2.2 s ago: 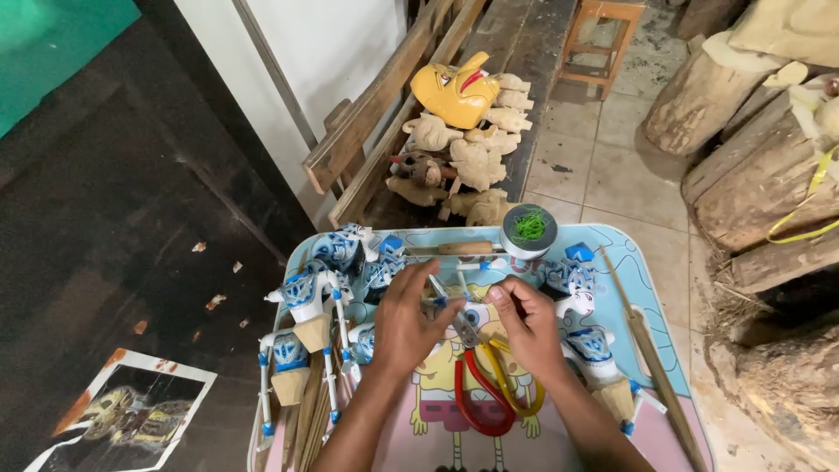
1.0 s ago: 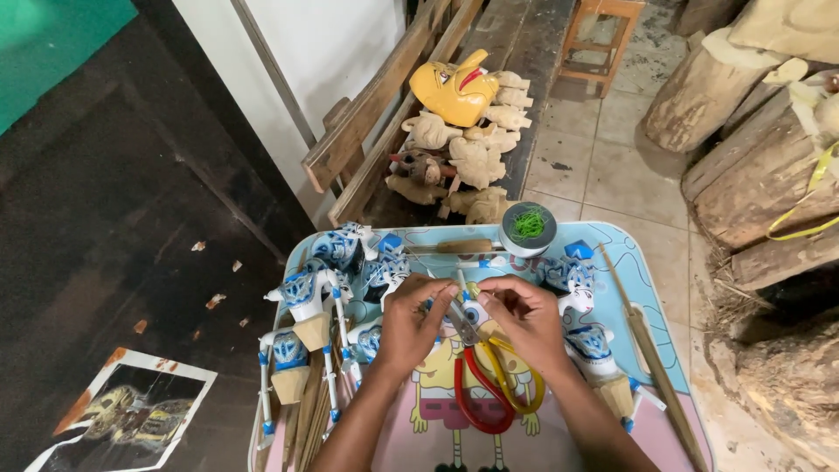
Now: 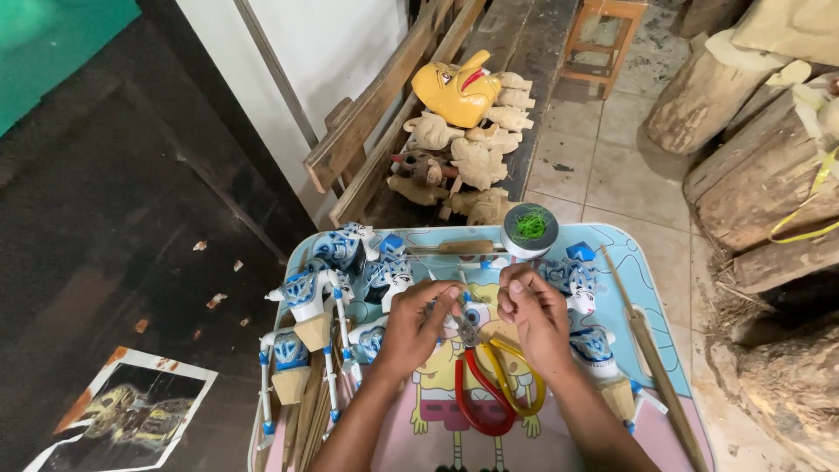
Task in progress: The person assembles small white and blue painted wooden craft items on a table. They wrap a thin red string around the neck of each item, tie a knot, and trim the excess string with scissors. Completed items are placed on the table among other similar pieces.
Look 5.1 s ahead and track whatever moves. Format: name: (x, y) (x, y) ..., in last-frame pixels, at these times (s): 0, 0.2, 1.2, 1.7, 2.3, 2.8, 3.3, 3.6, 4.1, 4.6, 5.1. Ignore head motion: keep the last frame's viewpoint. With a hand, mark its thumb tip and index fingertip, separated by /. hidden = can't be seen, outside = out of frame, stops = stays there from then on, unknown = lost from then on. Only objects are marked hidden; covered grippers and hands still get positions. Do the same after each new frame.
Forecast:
red and yellow handled scissors: (485, 367) (485, 367) (485, 367) (485, 367) (485, 367) (485, 367) (485, 367) (485, 367) (474, 354) (481, 339) (478, 344)
left hand: (452, 294)/(467, 291) (450, 292)/(460, 282) (403, 269)/(415, 275) (448, 288)/(458, 287) (467, 310)/(472, 296) (474, 310)/(479, 294) (478, 309)/(487, 310) (470, 295)/(482, 297) (433, 277)/(445, 279) (418, 271)/(431, 273) (405, 270)/(419, 269)
right hand: (515, 282)/(512, 298) (511, 289)/(507, 299) (562, 279)/(512, 265) (487, 290)/(471, 287) (476, 305)/(472, 287) (473, 302)/(477, 285) (477, 297)/(479, 282) (481, 294)/(482, 279) (466, 391)/(470, 291) (477, 374)/(483, 285) (455, 379)/(464, 323)

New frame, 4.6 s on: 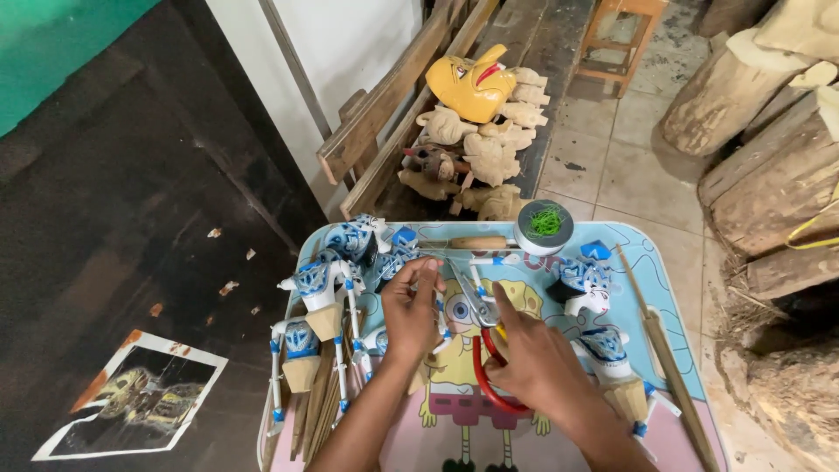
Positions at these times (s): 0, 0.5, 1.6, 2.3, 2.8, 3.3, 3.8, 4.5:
left hand: (432, 264)/(444, 266) (418, 262)/(432, 263) (407, 262)/(419, 258) (405, 262)/(416, 262) (419, 266)/(431, 269) (420, 270)/(432, 275) (427, 270)/(437, 271) (445, 272)/(457, 274)
right hand: (487, 370)/(496, 280) (466, 374)/(476, 318) (480, 378)/(488, 318) (472, 381)/(482, 321) (475, 368)/(482, 318) (476, 367)/(483, 323) (477, 343)/(482, 321) (489, 336)/(485, 297)

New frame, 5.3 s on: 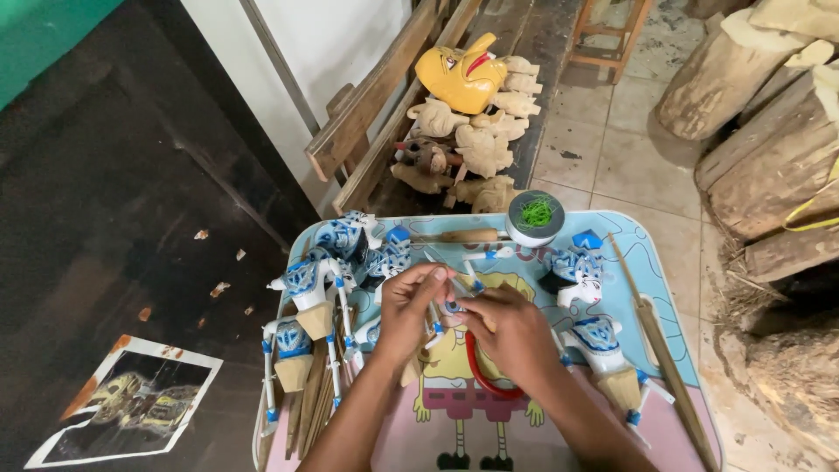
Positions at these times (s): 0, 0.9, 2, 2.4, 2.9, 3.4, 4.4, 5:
white and blue puppet upper arm: (473, 277) (481, 275) (490, 284) (480, 281) (473, 277) stops
left hand: (443, 270)/(456, 272) (451, 278)/(459, 277) (468, 288)/(474, 289) (463, 284)/(469, 281) (457, 279)/(464, 277) stops
right hand: (460, 315)/(456, 305) (486, 288)/(481, 269) (480, 281)/(475, 281) (495, 282)/(474, 278) (482, 285)/(465, 283) (482, 285)/(464, 285) (478, 287)/(465, 279) (477, 289)/(468, 276)

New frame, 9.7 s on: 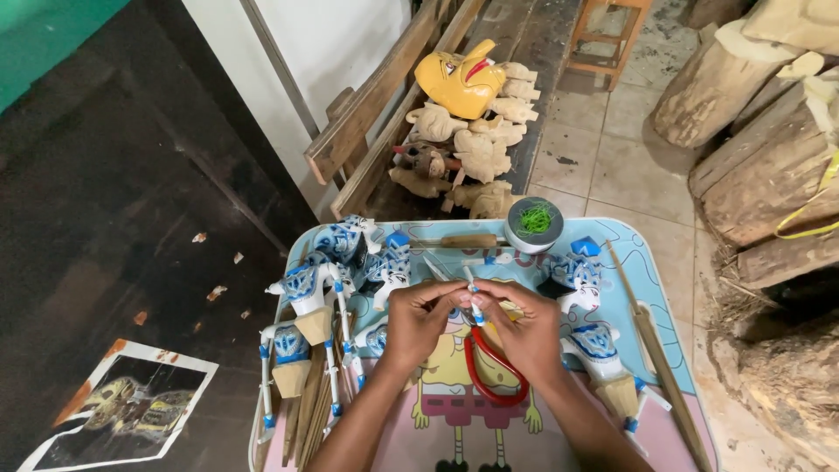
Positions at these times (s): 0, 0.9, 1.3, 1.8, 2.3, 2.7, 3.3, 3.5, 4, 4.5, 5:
white and blue puppet forearm with hand: (476, 311) (475, 316) (469, 329) (463, 327) (464, 326) (465, 322) (480, 309) stops
white and blue puppet upper arm: (472, 287) (476, 291) (478, 292) hidden hidden hidden hidden hidden hidden (454, 304) (455, 299)
thin string: hidden hidden (508, 296) (475, 300) (481, 303) (476, 290) (479, 286) stops
left hand: (469, 293)/(469, 280) (472, 297)/(472, 289) (465, 299)/(470, 301) (460, 297)/(465, 304) (460, 297)/(466, 302) (454, 298)/(462, 301) (457, 291)/(473, 295) (458, 290)/(476, 291) (468, 307)/(479, 291) (474, 303)/(480, 290) (474, 306)/(474, 293)
right hand: (473, 295)/(471, 285) (487, 291)/(481, 296) (529, 274)/(522, 273) (491, 290)/(487, 292) (473, 307)/(471, 307) (494, 282)/(485, 286) (500, 283)/(493, 285) (501, 280)/(494, 283) (502, 276)/(495, 281) (507, 278)/(498, 282) (492, 287)/(490, 286)

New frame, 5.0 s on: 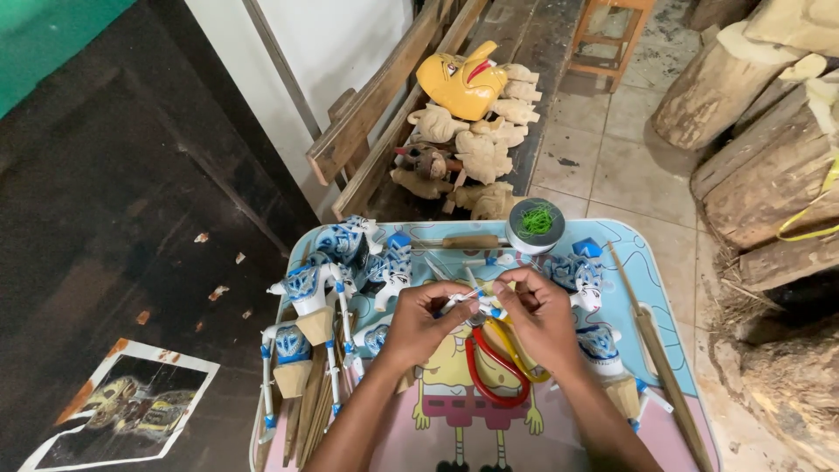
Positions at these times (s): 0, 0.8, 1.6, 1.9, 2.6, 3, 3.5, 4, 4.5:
white and blue puppet forearm with hand: (488, 308) (482, 288) (473, 291) (472, 291) (471, 293) (472, 308) stops
white and blue puppet upper arm: (458, 299) (460, 282) (428, 280) (430, 276) (426, 267) stops
left hand: (477, 306)/(476, 294) (463, 298)/(460, 284) (454, 283)/(444, 276) (453, 278)/(445, 265) (439, 273)/(428, 256) (438, 273)/(434, 252) (450, 282)/(446, 255) (450, 277)/(446, 255) (444, 279)/(441, 257)
right hand: (495, 287)/(493, 287) (491, 292)/(488, 283) (476, 300)/(474, 293) (471, 302)/(471, 295) (469, 296)/(467, 292) (474, 299)/(467, 316) (469, 294)/(474, 330) (472, 306)/(471, 335) (476, 296)/(465, 317)

